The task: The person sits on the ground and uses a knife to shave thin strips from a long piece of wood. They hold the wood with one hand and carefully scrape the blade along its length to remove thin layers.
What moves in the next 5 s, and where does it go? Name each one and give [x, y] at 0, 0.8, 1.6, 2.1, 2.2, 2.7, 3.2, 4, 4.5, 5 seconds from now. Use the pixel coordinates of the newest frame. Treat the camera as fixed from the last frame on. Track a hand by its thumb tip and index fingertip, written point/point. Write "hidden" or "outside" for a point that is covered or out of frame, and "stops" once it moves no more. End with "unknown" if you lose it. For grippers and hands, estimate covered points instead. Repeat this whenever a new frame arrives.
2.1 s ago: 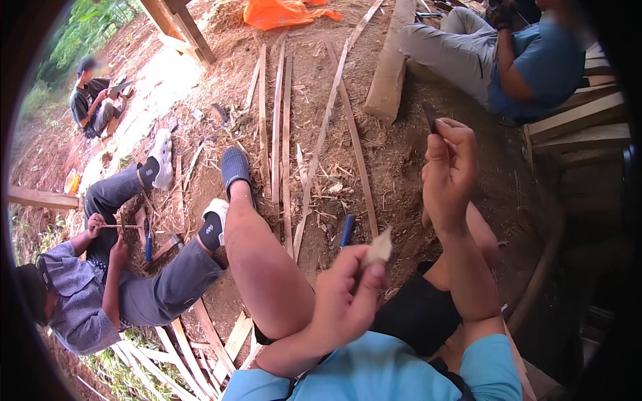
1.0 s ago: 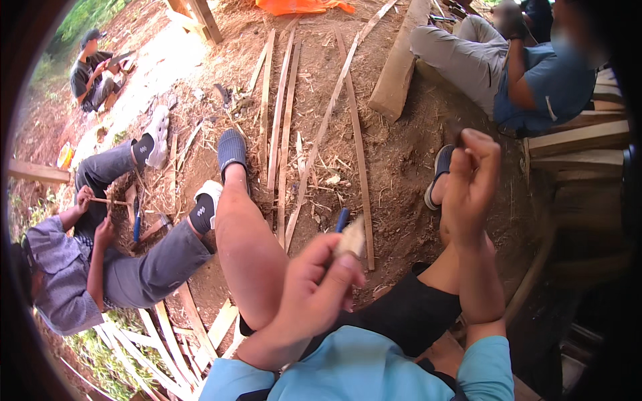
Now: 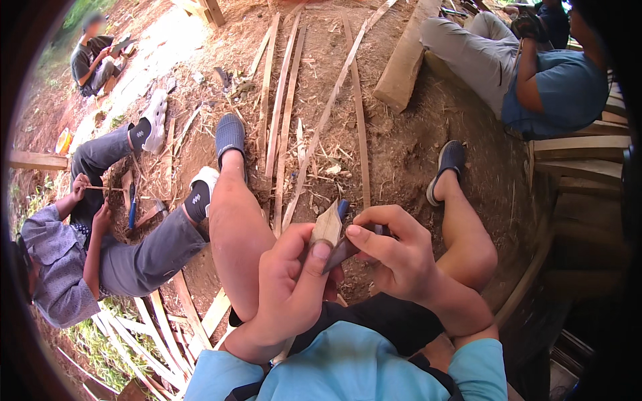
thin pale wood strip with pointed tip: [326, 229] [326, 235] [329, 223] [333, 222] [332, 223] [330, 227] [341, 226] [339, 234] [355, 235] [333, 258]
curved-blade carving knife: [349, 247] [349, 247] [346, 245] [343, 243] [347, 241] [345, 248] [363, 231] [358, 251] [377, 232] [352, 265]
left hand: [323, 240]/[334, 233] [322, 255]/[329, 228] [326, 237]/[342, 227] [328, 234]/[333, 216] [326, 232]/[331, 217] [326, 235]/[328, 221] [347, 248]/[340, 234] [338, 245]/[339, 227] [349, 256]/[349, 235] [331, 272]/[328, 259]
right hand: [355, 251]/[346, 232] [354, 248]/[346, 227] [410, 194]/[419, 164] [355, 248]/[352, 234] [360, 247]/[357, 233] [355, 252]/[353, 238] [376, 220]/[383, 207] [365, 261]/[363, 239] [389, 217]/[403, 198] [356, 272]/[358, 252]

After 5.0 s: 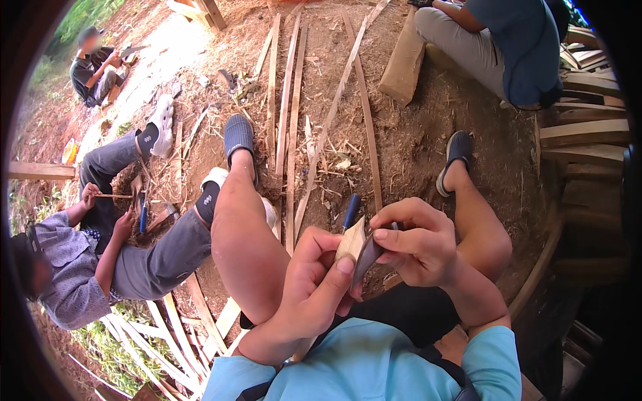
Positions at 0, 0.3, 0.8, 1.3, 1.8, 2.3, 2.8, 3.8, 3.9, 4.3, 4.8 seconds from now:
thin pale wood strip with pointed tip: [350, 245] [350, 243] [347, 241] [339, 230] [343, 231] [353, 218] [337, 225] [346, 234] [356, 225] [347, 228] [337, 221]
curved-blade carving knife: [369, 251] [365, 263] [368, 246] [373, 235] [367, 240] [379, 213] [383, 232] [366, 251] [371, 250] [418, 203] [357, 238]
left hand: [350, 258]/[346, 246] [348, 255]/[338, 248] [346, 255]/[333, 239] [337, 245]/[333, 228] [341, 247]/[335, 225] [357, 240]/[349, 224] [334, 235]/[341, 228] [338, 232]/[364, 236] [352, 231]/[373, 234] [340, 233]/[349, 240] [329, 227]/[342, 232]
right hand: [373, 258]/[375, 237] [368, 271]/[370, 251] [378, 246]/[378, 232] [380, 243]/[388, 219] [379, 244]/[380, 224] [381, 214]/[389, 197] [383, 239]/[389, 217] [378, 259]/[380, 237] [382, 253]/[386, 233] [426, 213]/[432, 185] [371, 246]/[370, 222]

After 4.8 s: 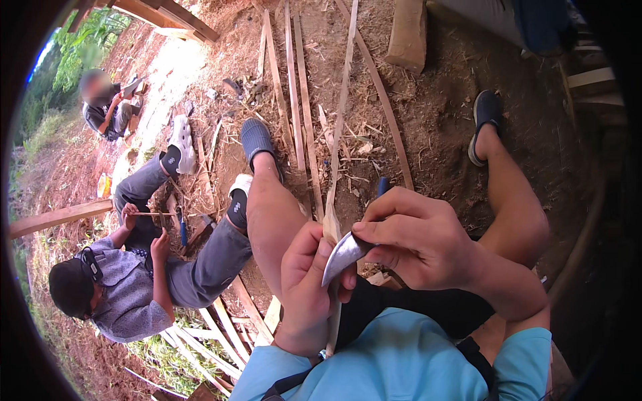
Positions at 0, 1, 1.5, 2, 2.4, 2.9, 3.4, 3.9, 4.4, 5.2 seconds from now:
thin pale wood strip with pointed tip: [331, 231] [331, 224] [335, 224] [341, 226] [333, 229] [335, 232] [337, 233] [335, 225] [352, 219] [425, 267]
curved-blade carving knife: [349, 250] [361, 235] [367, 237] [368, 234] [370, 232] [356, 242] [358, 239] [354, 221] [385, 228] [514, 76]
left hand: [320, 240]/[340, 240] [322, 238]/[344, 237] [332, 233]/[352, 231] [331, 233]/[356, 230] [324, 243]/[348, 234] [327, 249]/[337, 231] [332, 251]/[336, 229] [334, 248]/[338, 227] [347, 233]/[358, 221] [418, 285]/[421, 280]
right hand: [368, 255]/[361, 232] [368, 242]/[364, 220] [367, 245]/[367, 219] [378, 241]/[378, 215] [370, 240]/[360, 210] [368, 241]/[342, 221] [372, 234]/[346, 218] [357, 220]/[348, 197] [379, 238]/[378, 206] [488, 94]/[490, 77]

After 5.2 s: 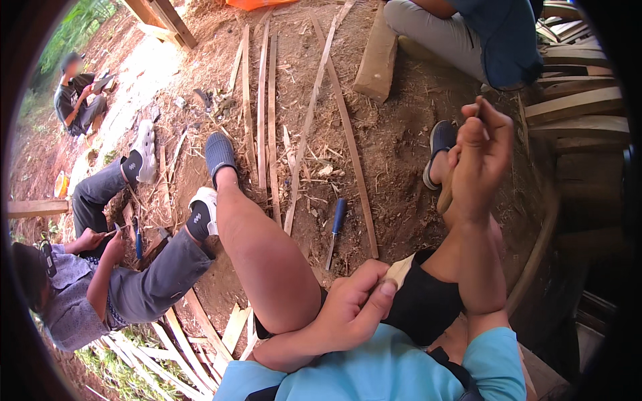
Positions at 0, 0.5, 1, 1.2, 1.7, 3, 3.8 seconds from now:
thin pale wood strip with pointed tip: [397, 273] [339, 248] [349, 233] [333, 257] [288, 255] [339, 246] [313, 336]
curved-blade carving knife: [480, 113] [378, 231] [361, 247] [360, 241] hidden [346, 267] [331, 272]
left hand: [392, 288]/[393, 285] [327, 246]/[350, 252] [342, 243]/[358, 240] [341, 271]/[348, 255] [295, 268]/[302, 266] [353, 271]/[350, 251] [352, 268]/[356, 243]
right hand: [456, 127]/[459, 114] [376, 242]/[382, 211] [361, 258]/[362, 230] [363, 251]/[367, 223] [374, 287]/[375, 265] [351, 276]/[349, 254] [343, 277]/[337, 257]

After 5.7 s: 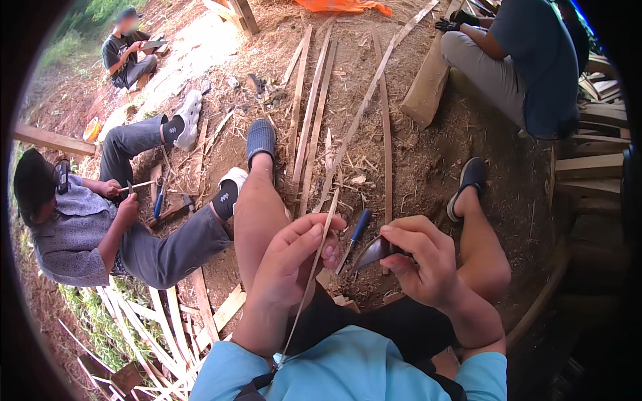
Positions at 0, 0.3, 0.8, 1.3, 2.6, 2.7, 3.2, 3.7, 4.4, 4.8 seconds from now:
thin pale wood strip with pointed tip: [318, 256] [335, 230] [350, 226] [356, 227] [357, 223] [355, 224] [342, 224] [350, 226] [390, 267] [359, 239]
curved-blade carving knife: [378, 249] [355, 241] [367, 241] [367, 240] [370, 237] [368, 237] [360, 236] [365, 241] [459, 142] [373, 242]
left hand: [317, 225]/[341, 222] [330, 237]/[337, 231] [343, 235]/[354, 227] [346, 236]/[362, 229] [350, 233]/[365, 226] [348, 234]/[364, 225] [335, 231]/[348, 223] [346, 232]/[353, 223] [389, 276]/[391, 270] [351, 250]/[364, 247]
right hand: [382, 255]/[387, 228] [366, 252]/[362, 231] [372, 251]/[370, 228] [371, 251]/[368, 230] [373, 246]/[369, 228] [371, 247]/[367, 229] [374, 243]/[366, 222] [378, 253]/[374, 230] [457, 160]/[464, 145] [384, 248]/[382, 225]

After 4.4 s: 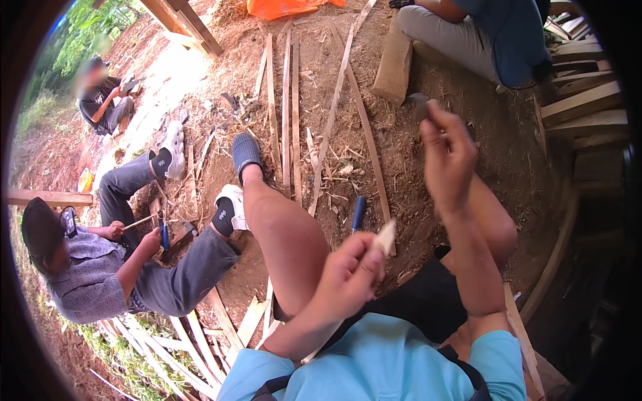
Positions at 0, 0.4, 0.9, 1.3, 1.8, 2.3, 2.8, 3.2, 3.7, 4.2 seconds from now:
thin pale wood strip with pointed tip: [382, 243] [344, 221] [346, 223] [367, 238] [358, 243] [355, 242] [300, 151] [349, 140] [343, 163] [330, 164]
curved-blade carving knife: [421, 106] [356, 221] [352, 237] [439, 96] [350, 187] [359, 186] [414, 112] [425, 146] [374, 166] [351, 166]
left hand: [381, 252]/[385, 246] [338, 233]/[351, 228] [335, 227]/[349, 224] [360, 241]/[371, 247] [354, 250]/[367, 244] [351, 250]/[364, 245] [313, 159]/[309, 151] [358, 144]/[351, 143] [333, 158]/[345, 154] [327, 171]/[333, 173]
right hand: [423, 123]/[427, 108] [369, 224]/[362, 202] [365, 242]/[355, 219] [435, 116]/[435, 103] [360, 198]/[359, 178] [371, 199]/[368, 178] [413, 125]/[417, 97] [422, 163]/[425, 126] [384, 179]/[376, 150] [368, 172]/[353, 147]

